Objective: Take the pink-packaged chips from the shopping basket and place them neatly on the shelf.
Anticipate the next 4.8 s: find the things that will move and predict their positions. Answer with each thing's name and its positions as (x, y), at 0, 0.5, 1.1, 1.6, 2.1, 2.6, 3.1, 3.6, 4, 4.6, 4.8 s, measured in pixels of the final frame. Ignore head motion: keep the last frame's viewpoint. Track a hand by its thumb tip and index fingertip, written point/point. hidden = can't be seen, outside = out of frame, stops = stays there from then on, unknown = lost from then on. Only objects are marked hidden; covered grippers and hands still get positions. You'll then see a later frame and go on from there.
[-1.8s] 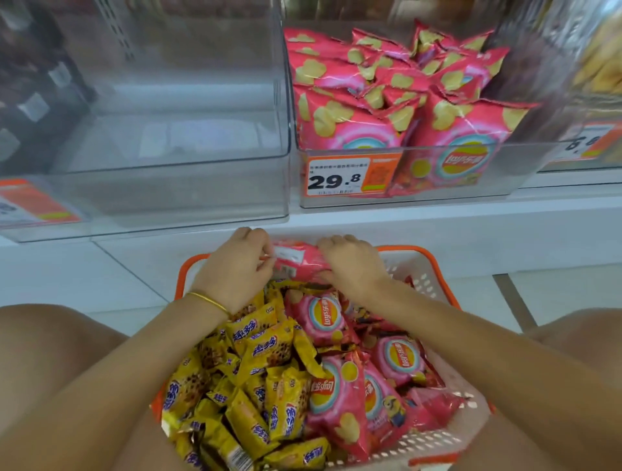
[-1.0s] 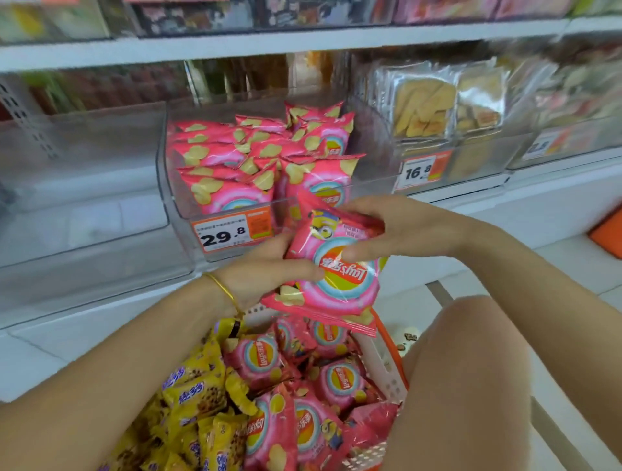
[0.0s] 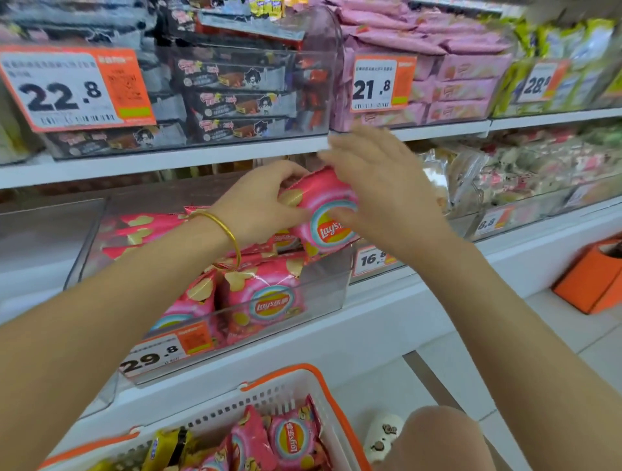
pink Lay's chip bag: (326, 214) (351, 209) (301, 224) (289, 234) (293, 242) (290, 243) (287, 241) (285, 242) (286, 240) (280, 232) (280, 232)
left hand: (311, 205)/(315, 168) (269, 224)/(263, 221) (273, 249)/(250, 232) (271, 252)/(247, 235) (270, 257)/(244, 240) (271, 256)/(254, 229) (271, 257)/(255, 234) (269, 257)/(254, 236) (269, 253)/(256, 236) (160, 459)/(180, 448) (146, 464)/(164, 458)
right hand: (335, 205)/(324, 145) (331, 191)/(370, 172) (302, 209)/(315, 185) (295, 245)/(289, 201) (304, 232)/(293, 197) (298, 248)/(281, 217) (296, 254)/(268, 215) (303, 228)/(281, 202) (307, 229)/(284, 206) (237, 445)/(241, 434) (237, 462)/(252, 452)

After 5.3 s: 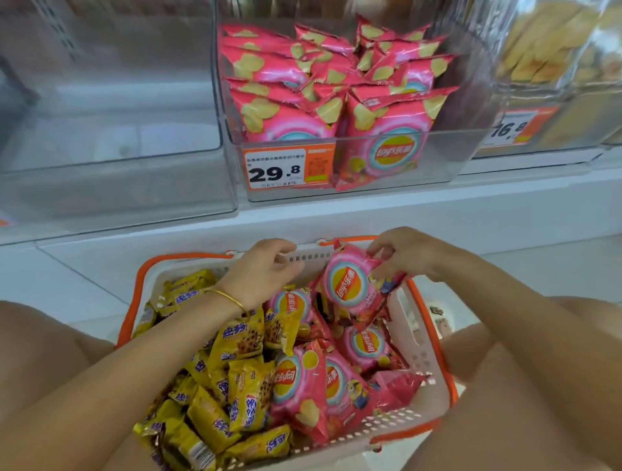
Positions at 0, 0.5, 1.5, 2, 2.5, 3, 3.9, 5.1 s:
pink Lay's chip bag: (351, 282) (397, 259) (439, 66) (443, 60) (423, 113) (442, 110) stops
pink Lay's chip bag: (295, 309) (295, 309) (295, 309) (295, 309) (295, 309) (295, 309) (334, 285) (496, 43)
left hand: (302, 258)/(300, 243) (421, 235)/(406, 199) (424, 98)/(390, 67) (414, 103)/(385, 72) (434, 120)/(401, 67) (426, 133)/(413, 95) (293, 263)/(287, 241) (422, 117)/(427, 80)
right hand: (369, 275)/(364, 256) (422, 246)/(399, 185) (481, 55)/(471, 22) (481, 5)/outside (435, 91)/(405, 62) (474, 69)/(477, 29) (327, 293)/(341, 264) (500, 49)/(540, 3)

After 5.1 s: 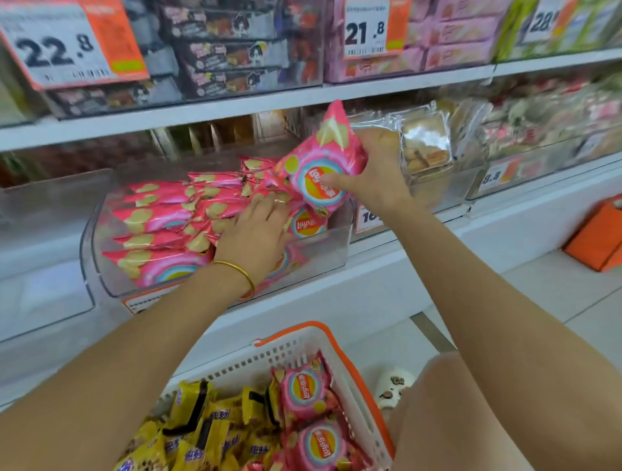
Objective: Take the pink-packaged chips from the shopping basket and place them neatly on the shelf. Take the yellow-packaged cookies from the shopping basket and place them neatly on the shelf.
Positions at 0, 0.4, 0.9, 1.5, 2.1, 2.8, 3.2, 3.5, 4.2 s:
pink Lay's chip bag: (322, 170) (317, 190) (313, 209) (316, 215) (313, 225) (311, 233) (309, 240) (310, 237) (298, 237)
left hand: (287, 229)/(286, 200) (270, 233)/(263, 209) (277, 219)/(266, 217) (288, 227)/(272, 202) (283, 236)/(268, 218) (279, 229)/(266, 231) (280, 226)/(264, 227) (282, 218)/(273, 200) (145, 278)/(152, 254)
right hand: (318, 178)/(338, 144) (317, 196)/(312, 155) (323, 217)/(288, 179) (309, 222)/(283, 187) (296, 228)/(285, 198) (293, 227)/(283, 207) (288, 238)/(281, 219) (314, 218)/(306, 197) (208, 276)/(188, 264)

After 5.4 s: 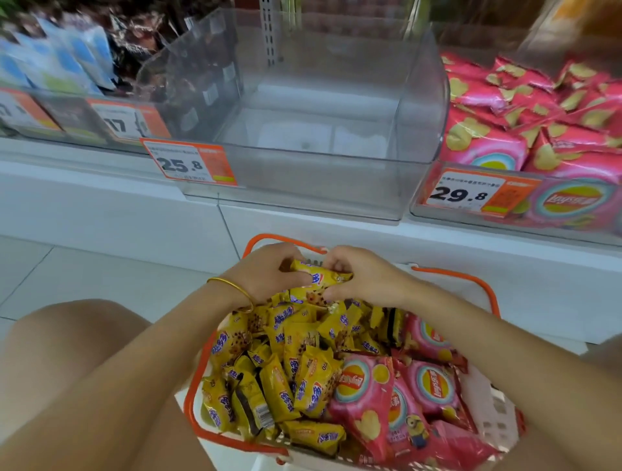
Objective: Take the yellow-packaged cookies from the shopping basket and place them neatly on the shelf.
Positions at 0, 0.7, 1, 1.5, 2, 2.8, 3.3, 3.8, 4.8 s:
yellow cookie packet: (319, 278) (270, 100) (258, 95) (251, 97) (252, 86) stops
yellow cookie packet: hidden (284, 279) (284, 279) (284, 279) (281, 282) (258, 149) (259, 106) (251, 105) (234, 110)
left hand: (314, 274)/(307, 266) (266, 150)/(272, 158) (257, 155)/(264, 162) (257, 171)/(266, 170) (251, 228)/(250, 242) (237, 113)/(240, 104) (217, 128)/(208, 161) (214, 124)/(208, 159) (268, 240)/(273, 245)
right hand: (320, 293)/(319, 269) (260, 109)/(272, 84) (256, 98)/(265, 81) (255, 102)/(258, 77) (269, 282)/(278, 264) (230, 145)/(242, 119) (250, 110)/(254, 86) (247, 104)/(250, 72) (338, 326)/(325, 310)

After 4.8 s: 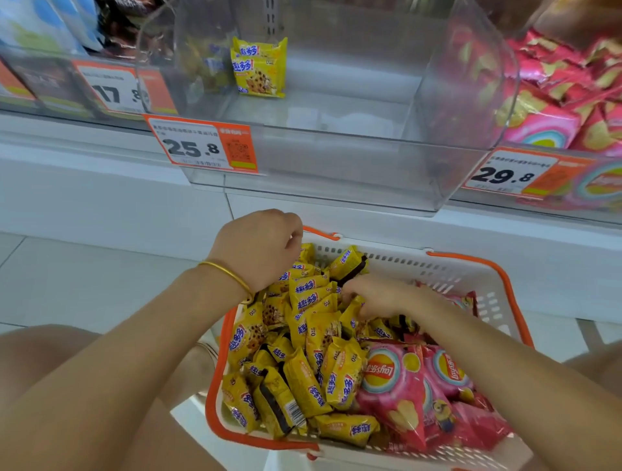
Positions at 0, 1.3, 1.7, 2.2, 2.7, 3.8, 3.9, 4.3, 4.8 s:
yellow cookie packet: (354, 313) (251, 78) (253, 78) (255, 65) stops
yellow cookie packet: hidden hidden hidden (312, 297) (318, 318) (264, 90) (261, 90) (250, 84) (250, 80)
left hand: (295, 227)/(298, 233) (264, 109)/(260, 147) (257, 96)/(258, 112) (298, 221)/(301, 228) (315, 260)/(317, 258) (247, 83)/(228, 117) (246, 84)/(232, 115) (244, 78)/(229, 107) (285, 134)/(288, 151)
right hand: (359, 316)/(343, 299) (254, 81)/(272, 45) (268, 74)/(285, 32) (311, 312)/(321, 289) (322, 310)/(322, 306) (257, 102)/(265, 88) (252, 97)/(271, 91) (248, 100)/(265, 94) (306, 99)/(325, 72)

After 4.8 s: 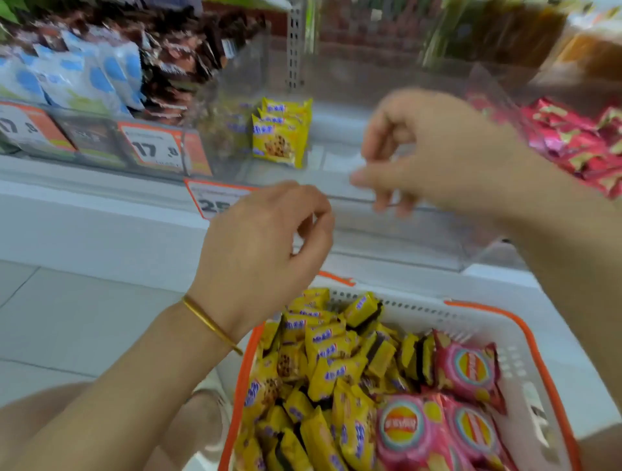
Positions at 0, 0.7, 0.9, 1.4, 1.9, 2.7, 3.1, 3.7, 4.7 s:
yellow cookie packet: (336, 376) (328, 374) (343, 343) (375, 279) (289, 158) (278, 150) (269, 145) stops
yellow cookie packet: (335, 350) (335, 350) (335, 350) (335, 350) (335, 350) (335, 350) (335, 350) (343, 327) (268, 158)
left hand: (327, 211)/(325, 222) (340, 330)/(339, 322) (347, 340)/(342, 316) (361, 272)/(362, 264) (284, 165)/(268, 201) (284, 167)/(283, 173) (323, 274)/(324, 276) (348, 320)/(353, 303) (294, 171)/(282, 205)
right hand: (346, 175)/(368, 155) (334, 376)/(333, 352) (350, 340)/(347, 324) (397, 310)/(386, 278) (291, 170)/(297, 144) (292, 134)/(305, 105) (335, 341)/(337, 322) (353, 324)/(355, 311) (266, 164)/(288, 129)

